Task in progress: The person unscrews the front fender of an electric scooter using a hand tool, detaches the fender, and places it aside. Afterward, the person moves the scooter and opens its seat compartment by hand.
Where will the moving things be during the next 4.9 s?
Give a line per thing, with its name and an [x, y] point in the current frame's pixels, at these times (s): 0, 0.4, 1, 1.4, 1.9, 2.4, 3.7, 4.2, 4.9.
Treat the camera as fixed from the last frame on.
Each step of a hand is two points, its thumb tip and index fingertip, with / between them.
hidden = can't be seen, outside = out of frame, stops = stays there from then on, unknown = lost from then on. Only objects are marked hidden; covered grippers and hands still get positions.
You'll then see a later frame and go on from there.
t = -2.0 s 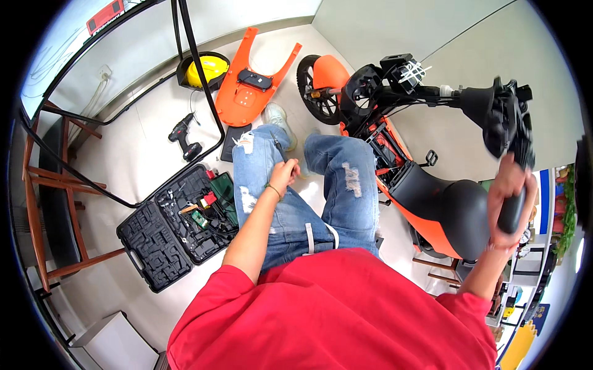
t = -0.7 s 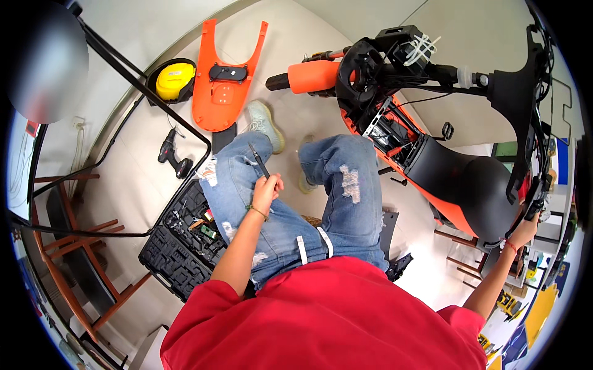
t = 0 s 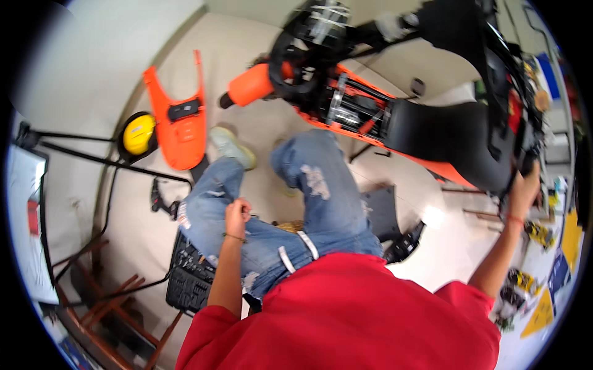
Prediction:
orange and black electric scooter: [371, 102] [361, 100] [375, 110] [374, 99] [354, 85] [364, 89] [327, 122] [292, 111] [292, 111]
black L-shaped socket wrench with bit: [244, 207] [238, 187] [260, 178] [240, 104] [238, 76] [239, 86] [196, 111] [164, 108] [211, 89]
orange front fender: [251, 84] [251, 84] [251, 84] [251, 84] [234, 89] [239, 93] [242, 125] stops
left hand: [242, 200]/[247, 209] [252, 192]/[258, 202] [263, 166]/[275, 163] [265, 114]/[273, 107] [249, 75]/[256, 87] [255, 81]/[261, 88] [213, 109]/[219, 123] [172, 106]/[172, 121] [204, 93]/[205, 93]
right hand: [519, 165]/[526, 156] [521, 158]/[527, 148] [518, 160]/[522, 150] [518, 160]/[525, 146] [528, 182]/[533, 171] [524, 169]/[528, 157] [352, 258]/[344, 252] [170, 100]/[160, 101] [224, 108]/[233, 110]

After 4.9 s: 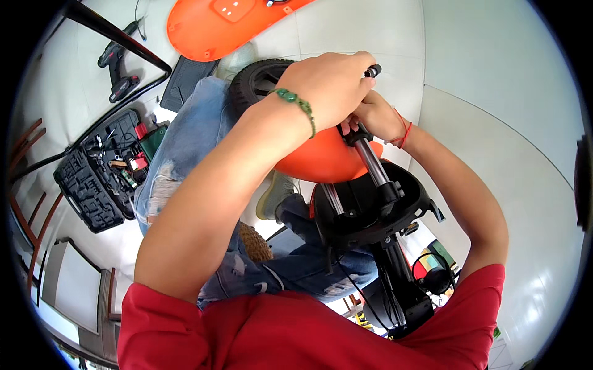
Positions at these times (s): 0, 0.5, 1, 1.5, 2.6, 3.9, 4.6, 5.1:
black L-shaped socket wrench with bit: [369, 73] [372, 73] [372, 70] [363, 64] [343, 79] [337, 84] [356, 88] [350, 86]
left hand: [370, 80]/[361, 66] [370, 70]/[363, 62] [382, 74]/[365, 63] [376, 66]/[353, 63] [368, 48]/[352, 67] [353, 70]/[334, 63] [366, 83]/[363, 77] [367, 79]/[359, 72]
right hand: [339, 103]/[341, 117] [337, 101]/[333, 105] [341, 102]/[336, 110] [337, 96]/[336, 100] [333, 94]/[325, 96] [329, 94]/[332, 90] [340, 104]/[334, 99] [333, 101]/[336, 96]

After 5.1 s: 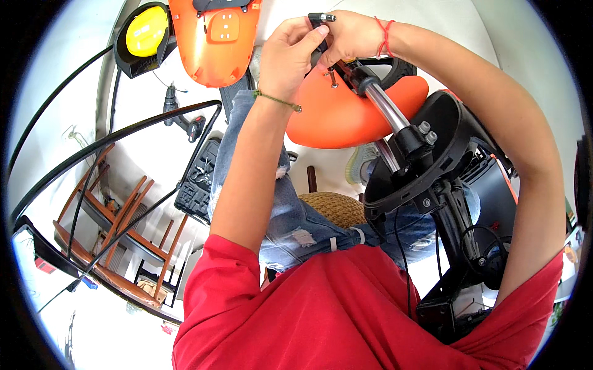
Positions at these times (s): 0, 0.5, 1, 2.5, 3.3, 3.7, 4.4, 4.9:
left hand: [320, 29]/[315, 26] [323, 36]/[312, 28] [335, 49]/[338, 38] [330, 56]/[326, 51] [336, 58]/[322, 56] [327, 55]/[324, 53] [330, 84]/[327, 72] [332, 85]/[319, 73]
right hand: [323, 65]/[326, 56] [304, 24]/[342, 39] [327, 33]/[321, 33] [308, 37]/[304, 25] [298, 32]/[295, 26] [293, 33]/[297, 34] [298, 38]/[293, 38] [295, 29]/[295, 40]

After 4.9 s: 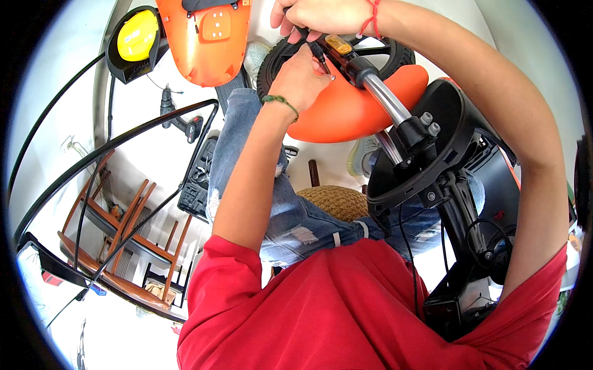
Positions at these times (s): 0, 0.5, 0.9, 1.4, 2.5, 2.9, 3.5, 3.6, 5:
black L-shaped socket wrench with bit: [314, 46] [311, 46] [314, 47] [314, 47] [313, 34] [315, 36] [315, 35] [315, 36] [306, 34]
small silver screw: [332, 78] [330, 78] [331, 78] [332, 78] [278, 32] [275, 41] [270, 43] [268, 44] [211, 71]
left hand: [328, 78]/[314, 67] [323, 75]/[311, 67] [318, 73]/[313, 62] [322, 73]/[314, 66] [274, 28]/[285, 28] [271, 17]/[283, 23] [272, 28]/[283, 18] [270, 28]/[280, 19] [188, 38]/[202, 38]
right hand: [286, 24]/[286, 35] [294, 18]/[284, 30] [296, 18]/[285, 30] [296, 24]/[292, 36] [306, 6]/[296, 10] [306, 11]/[298, 13] [307, 10]/[299, 6] [305, 10]/[295, 5] [299, 16]/[287, 5]

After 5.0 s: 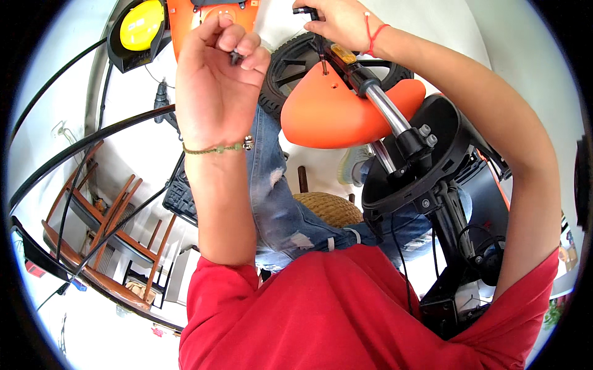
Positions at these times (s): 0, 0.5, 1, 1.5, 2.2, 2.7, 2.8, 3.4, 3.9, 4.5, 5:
black L-shaped socket wrench with bit: [318, 39] [318, 47] [321, 45] [327, 40] [305, 52] [302, 55] [313, 48] [301, 51] [306, 50] [299, 54] [317, 42]
small silver screw: [235, 58] [236, 37] [240, 26] hidden hidden hidden hidden hidden hidden hidden hidden
left hand: [212, 23]/[227, 25] [205, 3]/[221, 4] outside outside outside outside unknown
right hand: [313, 21]/[303, 8] [283, 18]/[296, 17] [288, 16]/[290, 25] [312, 8]/[316, 17] [317, 1]/[310, 9] [297, 6]/[287, 25] [296, 3]/[286, 25] [313, 28]/[315, 21] [321, 27]/[320, 20] [308, 32]/[309, 26] [309, 29]/[312, 26]

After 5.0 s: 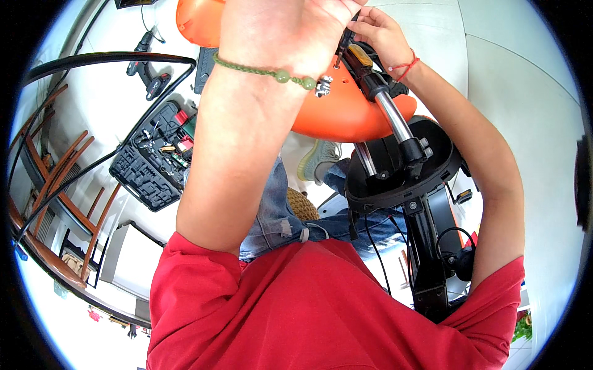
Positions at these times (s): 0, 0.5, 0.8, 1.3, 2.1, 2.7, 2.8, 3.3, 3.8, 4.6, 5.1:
orange front fender: [341, 112] [341, 112] [341, 112] [341, 112] [341, 112] [341, 112] [341, 112] [341, 112] [341, 112] [332, 109] [328, 109]
right hand: [346, 21]/[348, 19] [346, 18]/[344, 14] [351, 24]/[348, 17] [352, 25]/[348, 20] [346, 21]/[347, 25] [349, 14]/[345, 16] [342, 18]/[341, 18] [342, 22]/[340, 22] [349, 22]/[346, 19] [356, 27]/[350, 21] [360, 23]/[353, 17]

